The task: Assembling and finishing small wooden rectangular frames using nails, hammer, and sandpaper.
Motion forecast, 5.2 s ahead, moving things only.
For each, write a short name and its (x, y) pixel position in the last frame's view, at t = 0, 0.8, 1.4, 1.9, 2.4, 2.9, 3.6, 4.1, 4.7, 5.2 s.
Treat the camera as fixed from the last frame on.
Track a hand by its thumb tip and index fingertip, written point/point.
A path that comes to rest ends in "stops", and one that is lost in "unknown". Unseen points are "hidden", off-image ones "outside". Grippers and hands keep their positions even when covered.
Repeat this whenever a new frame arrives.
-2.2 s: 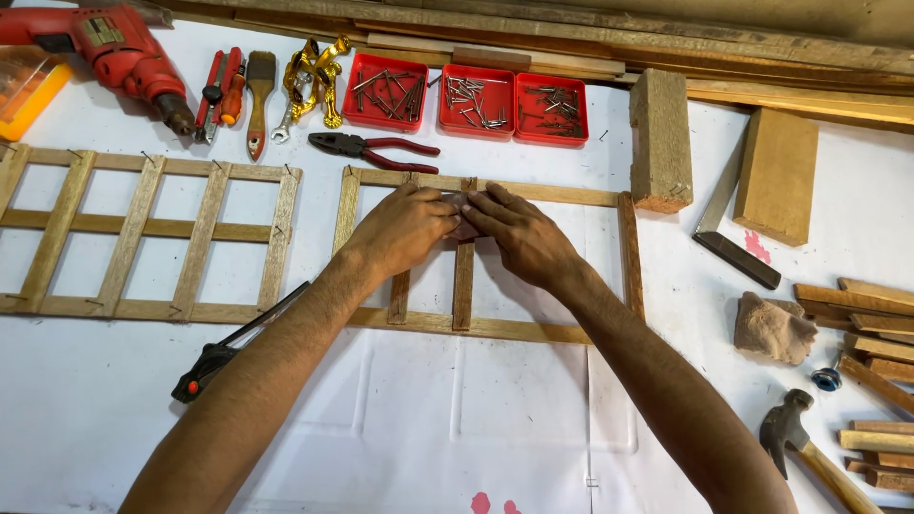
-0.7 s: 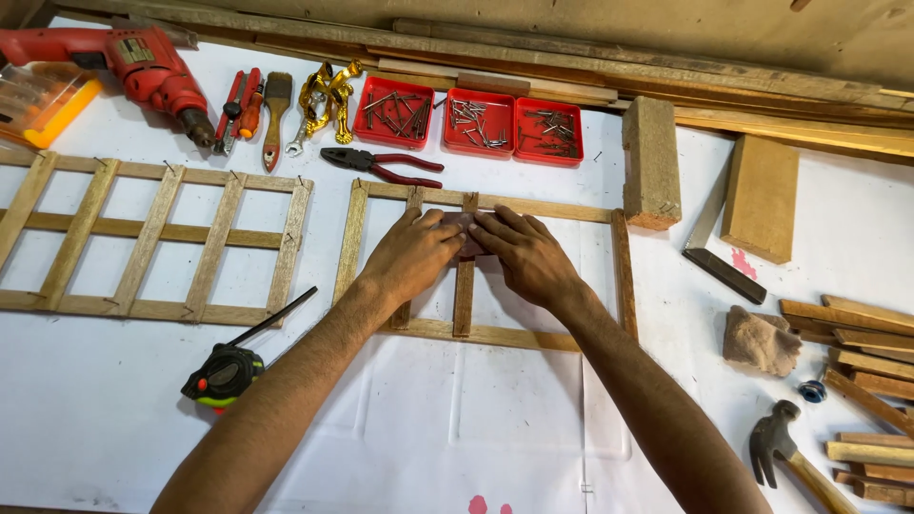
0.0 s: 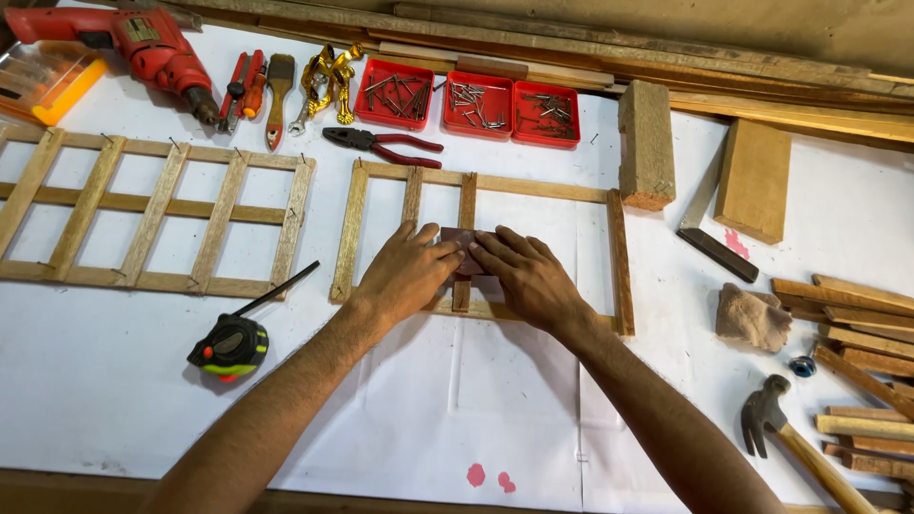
sandpaper sheet: (466, 250) (467, 247) (471, 238) (485, 207) (591, 300) (462, 367) outside (40, 377) stops
left hand: (437, 276)/(454, 257) (434, 265)/(455, 252) (439, 258)/(458, 241) (459, 208)/(466, 195) (602, 243)/(571, 273) (366, 295)/(390, 349) outside (14, 381)/outside (38, 342)/outside (240, 342)/(216, 301)
right hand: (503, 274)/(473, 243) (513, 265)/(474, 239) (509, 263)/(479, 231) (503, 223)/(490, 202) (662, 258)/(610, 295) (533, 279)/(475, 323) outside/(27, 358) (56, 356)/(54, 356) (82, 348)/(79, 332) (266, 327)/(264, 305)

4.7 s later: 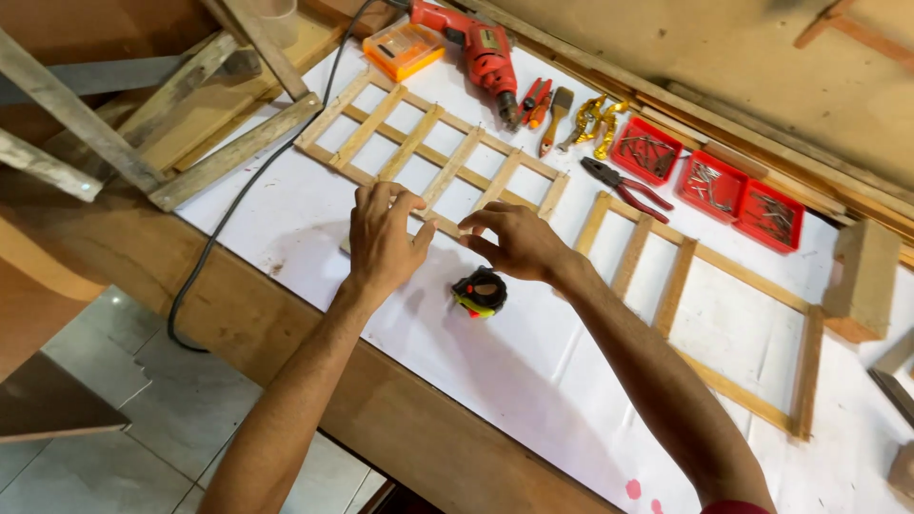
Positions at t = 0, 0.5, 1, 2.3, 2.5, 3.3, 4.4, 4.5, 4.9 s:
black and green tape measure: (480, 293) (480, 293) (529, 286) (803, 335) (788, 339) (721, 325) (777, 355) (772, 355) (764, 355)
left hand: (434, 226)/(420, 208) (583, 290)/(583, 254) (536, 326)/(553, 272) (817, 364)/(801, 321) (745, 299)/(733, 288) (651, 271)/(646, 263) (705, 302)/(699, 294) stops
right hand: (467, 243)/(463, 231) (609, 288)/(606, 271) (629, 300)/(622, 283) (856, 375)/(855, 331) (834, 354)/(809, 331) (743, 324)/(733, 310) (806, 362)/(804, 339) (803, 364)/(801, 340) (798, 363)/(797, 339)

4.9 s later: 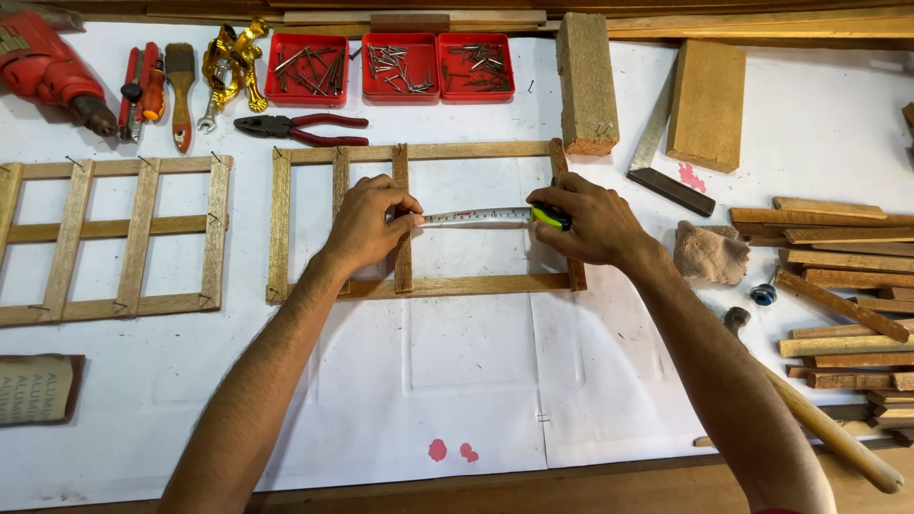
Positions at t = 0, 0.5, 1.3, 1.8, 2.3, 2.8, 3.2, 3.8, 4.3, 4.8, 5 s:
black and green tape measure: (550, 216) (493, 207) (154, 360) (173, 379) (186, 345) stops
thin wooden strip: (843, 306) (843, 306) (843, 306) (843, 306) (843, 306) (843, 306) (843, 306) (843, 306) (843, 306) (825, 287) (819, 287)
left hand: (424, 223)/(418, 216) (375, 229)/(365, 221) (47, 407)/(42, 397) (44, 374)/(37, 367) (294, 274)/(292, 266) (392, 270)/(389, 221) (394, 259)/(395, 225) (679, 261)/(694, 229) (855, 329)/(855, 301) (763, 315)/(770, 296) (753, 316)/(751, 311)
right hand: (538, 228)/(535, 199) (455, 236)/(458, 203) (71, 459)/(57, 400) (90, 424)/(78, 359) (322, 311)/(332, 264) (408, 264)/(415, 243) (415, 269)/(418, 245) (766, 327)/(786, 299) outside (887, 333)/(899, 311) (889, 339)/(903, 313)

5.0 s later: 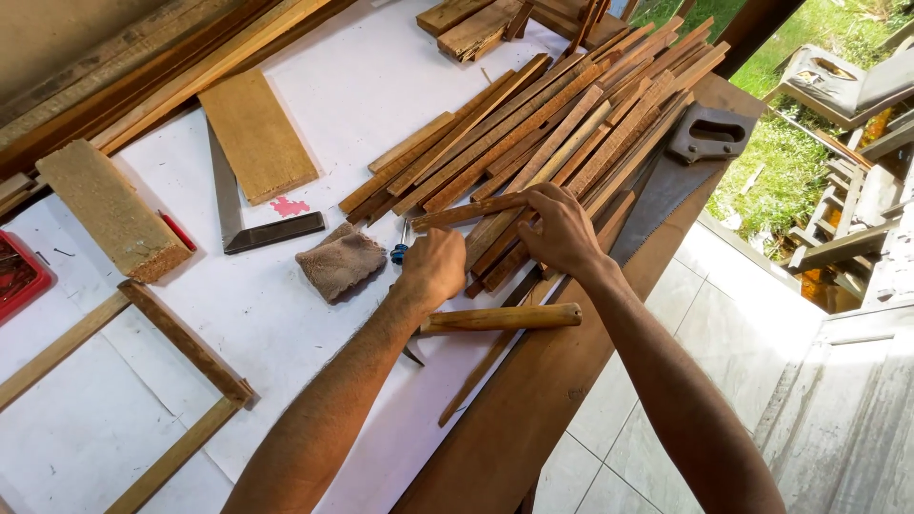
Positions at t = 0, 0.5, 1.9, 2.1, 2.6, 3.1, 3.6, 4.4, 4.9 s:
thin wooden strip: (468, 213) (493, 183) outside outside outside outside outside (242, 306) (399, 294)
left hand: (449, 271)/(447, 266) (407, 244)/(396, 245) outside outside outside outside outside (28, 480)/(27, 457) (305, 425)/(290, 404)
right hand: (521, 225)/(514, 198) (508, 230)/(511, 184) outside outside outside outside outside (199, 403)/(194, 373) (381, 346)/(367, 324)

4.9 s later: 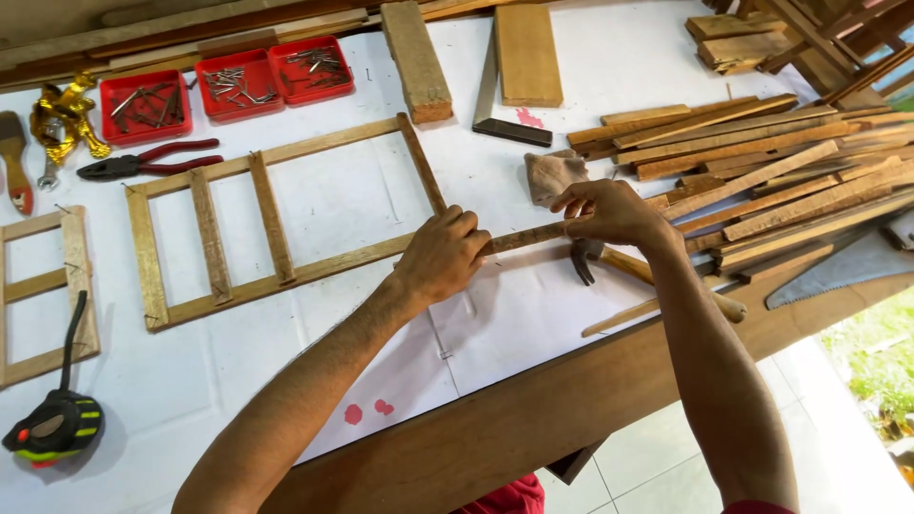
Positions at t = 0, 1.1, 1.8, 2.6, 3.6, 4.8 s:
thin wooden strip: (526, 237) (558, 241) stops
wooden lattice frame with protruding nails: (29, 288) (29, 288) (29, 288) outside outside outside
left hand: (487, 262)/(481, 243) (263, 272)/(238, 250) outside outside outside outside
right hand: (565, 230)/(557, 210) (297, 238)/(291, 225) (7, 362)/(25, 330) (47, 292)/(59, 259) (3, 284)/(26, 262) outside

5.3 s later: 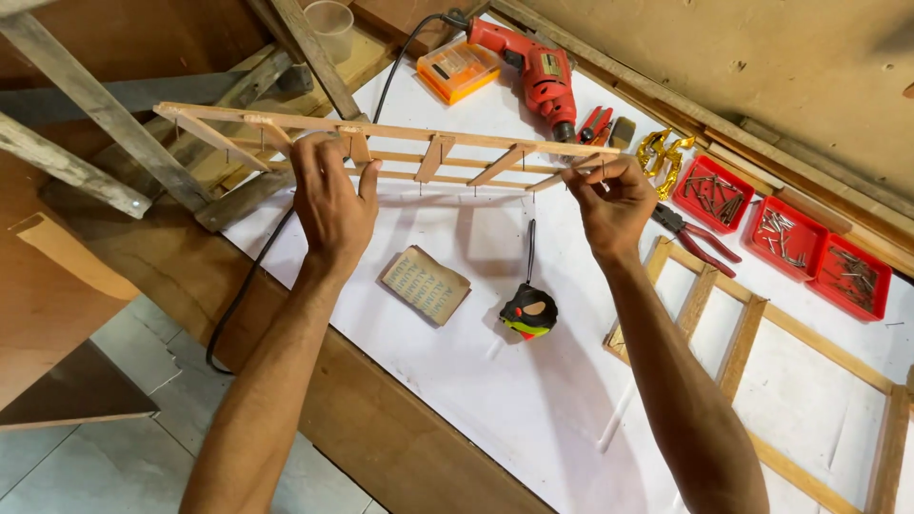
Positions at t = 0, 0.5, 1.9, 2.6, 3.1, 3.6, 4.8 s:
wooden lattice frame with protruding nails: (400, 158) (288, 156) (226, 170) (388, 157) stops
left hand: (381, 165)/(345, 148) (266, 176)/(216, 160) (296, 164)/(243, 127) (629, 247)/(624, 202) (854, 372)/(864, 340) (773, 316)/(779, 287) (867, 344)/(895, 273)
right hand: (571, 175)/(593, 181) (447, 93)/(464, 78) (429, 88)/(441, 58) (781, 265)/(835, 224) outside (877, 372)/(908, 353) outside

